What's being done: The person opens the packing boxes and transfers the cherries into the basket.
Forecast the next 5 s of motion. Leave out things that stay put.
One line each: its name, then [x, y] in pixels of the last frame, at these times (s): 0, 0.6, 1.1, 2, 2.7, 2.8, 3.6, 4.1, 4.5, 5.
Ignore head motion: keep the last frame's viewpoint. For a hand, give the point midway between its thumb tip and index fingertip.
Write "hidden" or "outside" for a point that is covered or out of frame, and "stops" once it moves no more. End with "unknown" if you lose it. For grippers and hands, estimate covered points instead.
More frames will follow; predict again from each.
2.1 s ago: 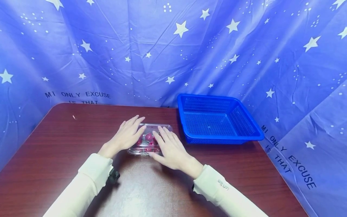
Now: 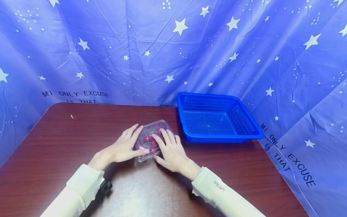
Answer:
left hand: [148, 138] [150, 147] [153, 150] [153, 149] [159, 150] [159, 150] [161, 150] [162, 150] [163, 151] [166, 150]
right hand: [159, 146] [162, 146] [163, 145] [166, 140] [166, 137] stops

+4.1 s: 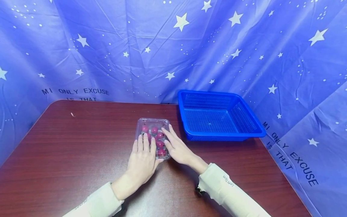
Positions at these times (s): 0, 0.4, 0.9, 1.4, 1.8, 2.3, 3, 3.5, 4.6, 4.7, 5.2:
left hand: [162, 149] [164, 150] [167, 148] [167, 149] [167, 149] [167, 149] stops

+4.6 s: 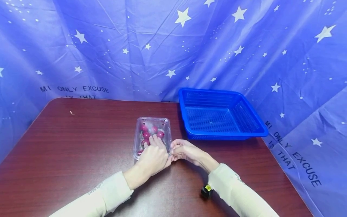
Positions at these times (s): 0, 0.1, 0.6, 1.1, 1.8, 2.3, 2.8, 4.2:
left hand: [170, 147] [169, 147] [170, 146] [169, 147] [169, 145] [167, 145] [167, 145] [157, 134]

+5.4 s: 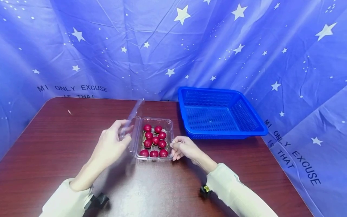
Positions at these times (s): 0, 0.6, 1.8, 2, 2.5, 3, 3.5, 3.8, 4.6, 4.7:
clear plastic clamshell box: [150, 137] [145, 136] [138, 138] [137, 138] stops
left hand: [133, 129] [120, 130] [109, 147] [108, 149] [108, 153] [108, 153] [106, 152] [112, 138] [137, 138] [140, 140]

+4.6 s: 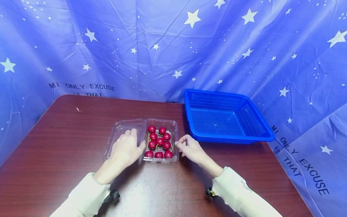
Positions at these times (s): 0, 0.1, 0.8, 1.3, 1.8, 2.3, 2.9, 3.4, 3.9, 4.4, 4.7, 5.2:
left hand: [143, 138] [146, 140] [148, 142] stops
right hand: [182, 145] [182, 145] [180, 149] [181, 149] [180, 149] [181, 148] [180, 143] [175, 138] [168, 132] [164, 139] [164, 142] [162, 144]

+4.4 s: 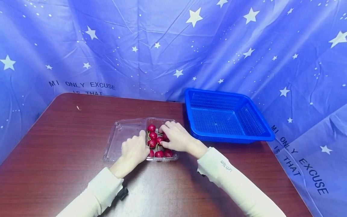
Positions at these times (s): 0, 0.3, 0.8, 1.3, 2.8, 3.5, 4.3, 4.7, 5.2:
red cherry with stem: [159, 140] [159, 140] [159, 141] [159, 142] [163, 131] [179, 112] [203, 100] [215, 98] [228, 101]
right hand: [165, 138] [164, 141] [163, 143] [162, 144] [167, 133] [180, 113] [204, 101] [217, 99] [230, 101]

